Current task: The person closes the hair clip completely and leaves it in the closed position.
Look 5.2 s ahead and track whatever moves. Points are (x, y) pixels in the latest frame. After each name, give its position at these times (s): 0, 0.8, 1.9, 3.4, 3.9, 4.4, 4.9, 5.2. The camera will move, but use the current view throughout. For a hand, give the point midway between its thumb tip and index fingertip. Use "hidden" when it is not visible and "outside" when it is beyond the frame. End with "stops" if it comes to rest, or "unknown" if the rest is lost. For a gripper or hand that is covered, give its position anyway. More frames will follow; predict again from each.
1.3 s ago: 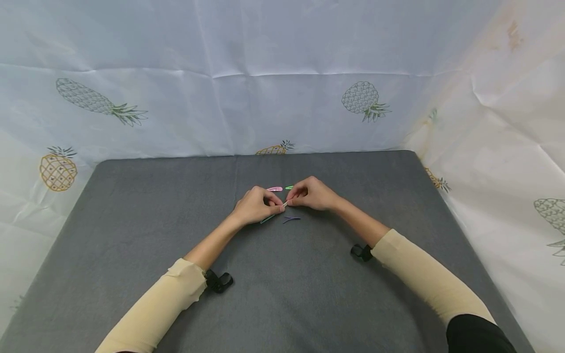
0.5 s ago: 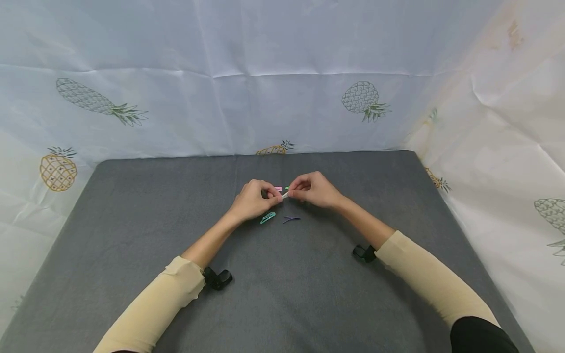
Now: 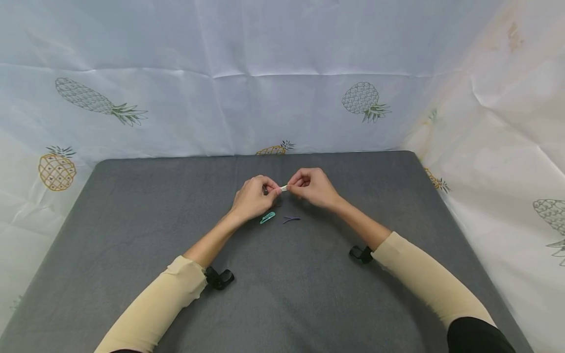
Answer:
left hand: (280, 192) (277, 191) (277, 189) (270, 192) (268, 193) (266, 197) stops

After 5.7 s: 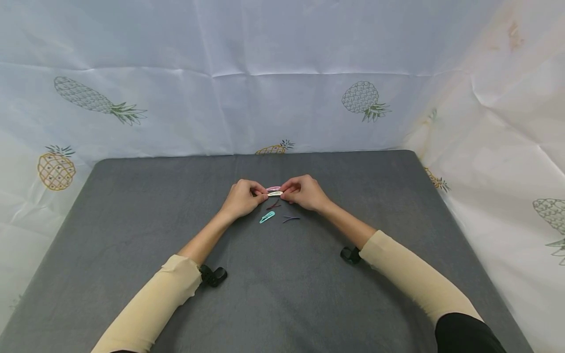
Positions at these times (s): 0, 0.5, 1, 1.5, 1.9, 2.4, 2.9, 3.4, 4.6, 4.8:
red snap hair clip: (273, 206) (273, 206) (273, 206) (273, 206) (273, 206) (272, 206) (273, 202) (273, 195) stops
left hand: (265, 197) (265, 196) (265, 198) (265, 203) (266, 209) (266, 210) (268, 204) (269, 197) stops

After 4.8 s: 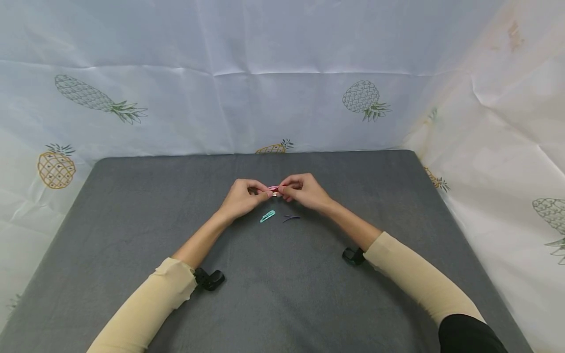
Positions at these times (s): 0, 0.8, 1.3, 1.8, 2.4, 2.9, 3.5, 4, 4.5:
red snap hair clip: (275, 191) (274, 191) (275, 189) (275, 188) (275, 189) (278, 186) (285, 187) (288, 188) (291, 190)
left hand: (269, 195) (266, 196) (268, 195) (269, 193) (269, 192) (272, 191) (276, 191) (279, 191) (283, 192)
right hand: (278, 191) (277, 194) (279, 190) (279, 187) (279, 186) (284, 186) (291, 186) (294, 189) (298, 190)

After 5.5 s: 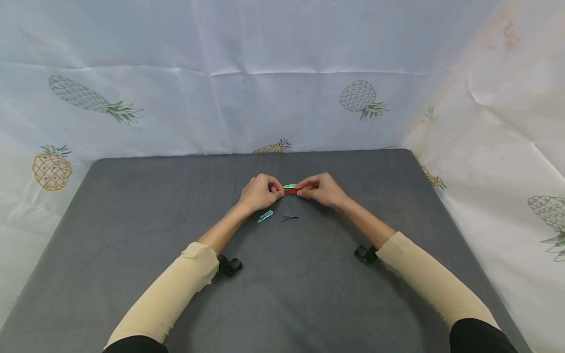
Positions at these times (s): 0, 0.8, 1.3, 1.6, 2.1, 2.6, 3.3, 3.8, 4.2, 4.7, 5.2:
left hand: (283, 194) (283, 194) (283, 194) (281, 194) (277, 195) (271, 201) (257, 214) (258, 220) stops
right hand: (297, 192) (298, 192) (297, 191) (297, 192) (288, 195) (282, 199) (274, 209) (270, 213) stops

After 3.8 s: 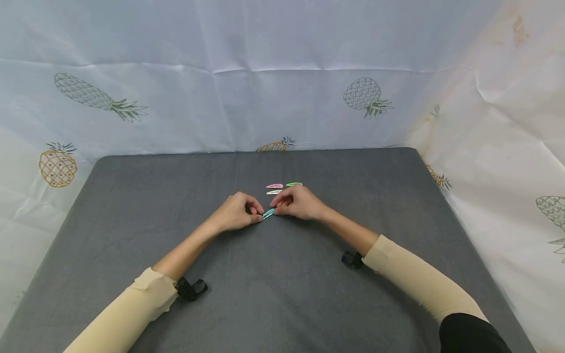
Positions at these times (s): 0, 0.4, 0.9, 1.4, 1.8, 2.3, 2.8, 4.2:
turquoise snap hair clip: (268, 214) (269, 214) (269, 214) (268, 214) (268, 215) (266, 211) (269, 202) (270, 196)
left hand: (261, 219) (262, 220) (262, 221) (261, 223) (261, 222) (259, 214) (262, 203) (262, 199)
right hand: (273, 211) (271, 213) (271, 214) (270, 214) (271, 214) (271, 211) (273, 203) (274, 198)

